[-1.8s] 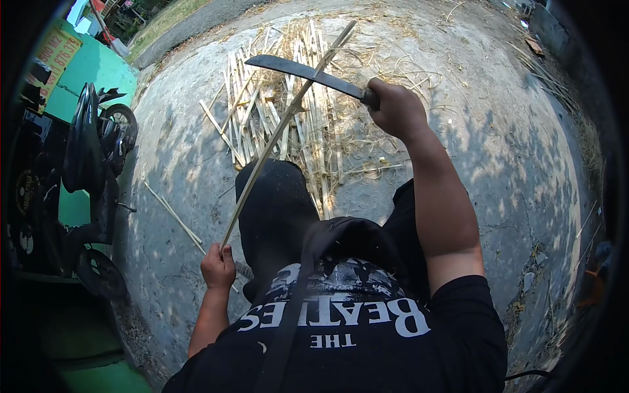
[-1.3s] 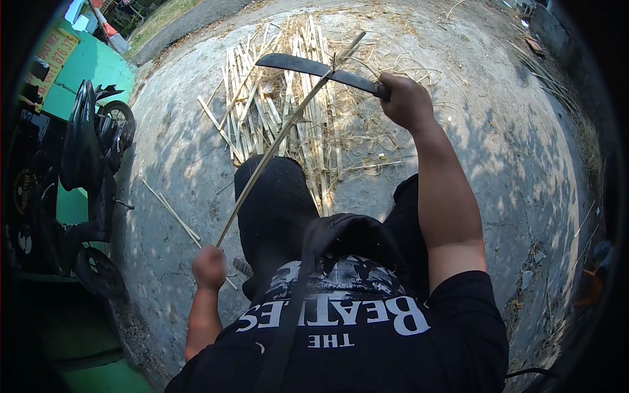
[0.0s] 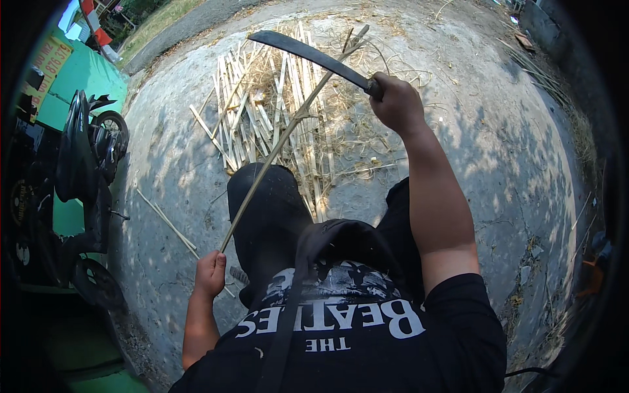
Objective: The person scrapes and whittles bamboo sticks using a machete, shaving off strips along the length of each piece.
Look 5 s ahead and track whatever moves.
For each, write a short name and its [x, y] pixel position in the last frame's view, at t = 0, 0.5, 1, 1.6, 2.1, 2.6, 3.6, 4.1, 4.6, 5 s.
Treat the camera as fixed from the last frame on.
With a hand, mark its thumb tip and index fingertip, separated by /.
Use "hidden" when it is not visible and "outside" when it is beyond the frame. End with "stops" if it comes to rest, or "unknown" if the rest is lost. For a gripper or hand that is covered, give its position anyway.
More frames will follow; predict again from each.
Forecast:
machete: [319, 58] [333, 58] [450, 59] [327, 45] [303, 61] [306, 62] [278, 91] [293, 87] [294, 103] [271, 131]
long bamboo strip: [288, 132] [272, 139] [256, 148] [282, 113] [286, 98] [292, 93] [290, 111] [284, 118] [284, 139] [280, 136]
left hand: [222, 254]/[218, 267] [203, 253]/[200, 265] [200, 265]/[197, 278] [223, 246]/[225, 263] [226, 221]/[228, 237] [242, 216]/[243, 232] [243, 225]/[245, 241] [240, 233]/[243, 247] [234, 238]/[236, 250] [238, 241]/[236, 254]
right hand: [373, 91]/[373, 88] [383, 93]/[383, 89] [424, 82]/[428, 84] [374, 87]/[376, 85] [368, 91]/[368, 88] [360, 93]/[363, 94] [338, 114]/[342, 112] [334, 127]/[337, 119] [342, 122]/[342, 121] [325, 141]/[327, 137]

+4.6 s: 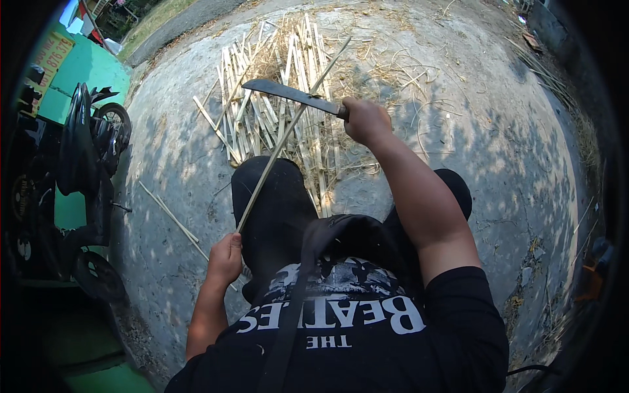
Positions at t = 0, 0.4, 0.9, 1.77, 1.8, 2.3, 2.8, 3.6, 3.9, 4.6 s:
machete: [298, 95] [274, 124] [300, 86] [302, 84] [304, 81] [274, 150] [303, 87] [270, 105] [262, 123] [275, 118]
long bamboo strip: [288, 132] [283, 129] [293, 135] [288, 124] [288, 124] [304, 134] [291, 130] [275, 112] [275, 110] [285, 125]
right hand: [348, 115]/[347, 114] [330, 134]/[332, 130] [342, 123]/[343, 117] [348, 120]/[349, 114] [347, 120]/[347, 114] [330, 131]/[332, 129] [335, 129]/[345, 124] [342, 100]/[342, 97] [334, 107]/[337, 105] [337, 122]/[339, 119]

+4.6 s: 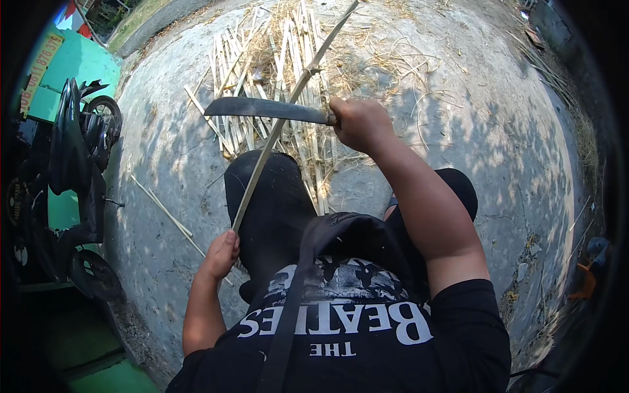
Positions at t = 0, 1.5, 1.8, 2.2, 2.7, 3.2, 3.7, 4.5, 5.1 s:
machete: [273, 109] [284, 64] [286, 62] [316, 37] [278, 124] [315, 57] [321, 57] [311, 64] [276, 128]
long bamboo strip: [284, 116] [264, 95] [259, 91] [278, 95] [280, 106] [281, 106] [287, 108] [290, 112] [291, 113]
left hand: [229, 228]/[235, 249] [222, 243]/[233, 255] [223, 242]/[234, 247] [236, 248]/[226, 246] [235, 247]/[235, 257] [227, 253]/[224, 260] [237, 249]/[238, 262] [239, 252]/[235, 263] [234, 252]/[230, 261]
right hand: [340, 115]/[343, 112] [372, 73]/[376, 57] [377, 69]/[382, 54] [379, 75]/[386, 71] [345, 129]/[347, 125] [366, 95]/[367, 91] [373, 103]/[372, 95] [364, 95]/[367, 94] [340, 111]/[343, 108]

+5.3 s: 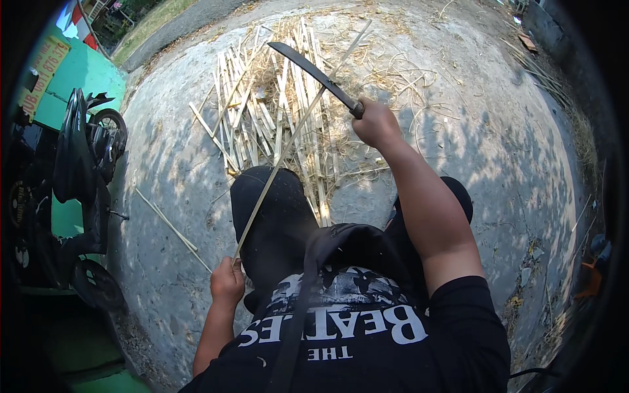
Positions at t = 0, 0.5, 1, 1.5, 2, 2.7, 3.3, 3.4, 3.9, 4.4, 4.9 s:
machete: [317, 74] [275, 155] [320, 71] [327, 80] [274, 171] [326, 74] [302, 122] [331, 72] [284, 166] [426, 57] [295, 119]
long bamboo strip: [292, 138] [292, 130] [299, 132] [298, 138] [293, 122] [294, 124] [304, 136] [298, 135] [303, 129] [304, 137] [289, 133]
left hand: [237, 259]/[233, 268] [236, 259]/[233, 268] [237, 255]/[233, 262] [237, 256]/[234, 265] [239, 253]/[238, 262] [237, 255]/[236, 265] [243, 258]/[244, 268] [242, 258]/[243, 268] [241, 260]/[244, 271] [243, 271]/[245, 283] [246, 261]/[244, 269]
right hand: [356, 114]/[359, 112] [329, 137]/[333, 134] [355, 115]/[361, 109] [363, 111]/[366, 112] [328, 148]/[331, 144] [376, 103]/[384, 98] [363, 115]/[367, 111] [383, 100]/[386, 97] [344, 134]/[350, 133] [422, 97]/[424, 99] [362, 119]/[368, 115]

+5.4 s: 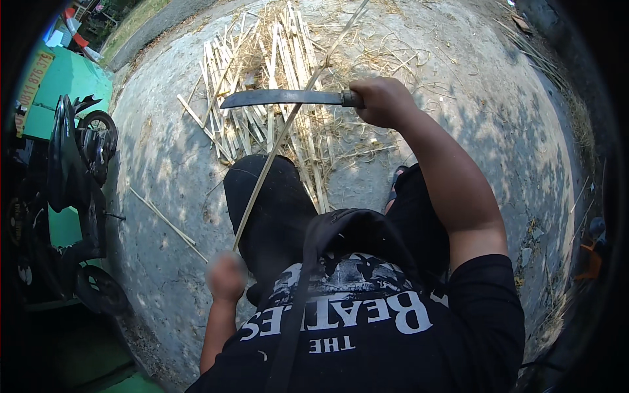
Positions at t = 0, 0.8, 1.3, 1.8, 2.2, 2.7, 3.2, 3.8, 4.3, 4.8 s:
machete: [292, 96] [306, 74] [293, 105] [291, 113] [333, 53] [335, 52] [296, 99] [306, 84] [311, 81] [296, 97]
long bamboo strip: [291, 117] [292, 123] [297, 130] [293, 132] [288, 127] stops
left hand: [234, 258]/[232, 264] [233, 262]/[229, 270] [228, 268]/[226, 279] [230, 260]/[227, 272] [226, 257]/[225, 270] [225, 258]/[224, 270] [225, 250]/[222, 262] [224, 255]/[221, 268] [220, 260]/[221, 275] [221, 257]/[224, 275]
right hand: [360, 102]/[359, 99] [370, 87]/[371, 84] [360, 97]/[363, 94] [354, 108]/[356, 106] [386, 86]/[386, 82] [384, 87]/[381, 83] [367, 100]/[364, 96] [373, 93]/[372, 90] [377, 91]/[376, 87] [366, 97]/[366, 92]

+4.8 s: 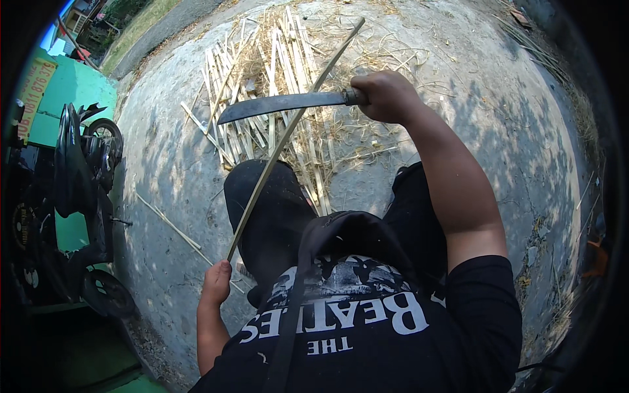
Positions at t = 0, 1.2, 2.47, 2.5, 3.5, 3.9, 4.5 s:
machete: [291, 101] [278, 126] [297, 98] [293, 97] [302, 80] [282, 141] [290, 113]
long bamboo strip: [288, 132] [296, 128] [293, 139] [291, 137] [295, 135] [301, 128] [300, 137]
left hand: [224, 260]/[227, 277] [240, 248]/[238, 263] [242, 245]/[247, 267] [241, 244]/[246, 267] [245, 245]/[249, 263] stops
right hand: [360, 98]/[360, 93] [348, 117]/[346, 114] [355, 107]/[354, 105] [354, 108]/[352, 105] [358, 97]/[360, 95] [339, 114]/[342, 112] [354, 112]/[349, 109]

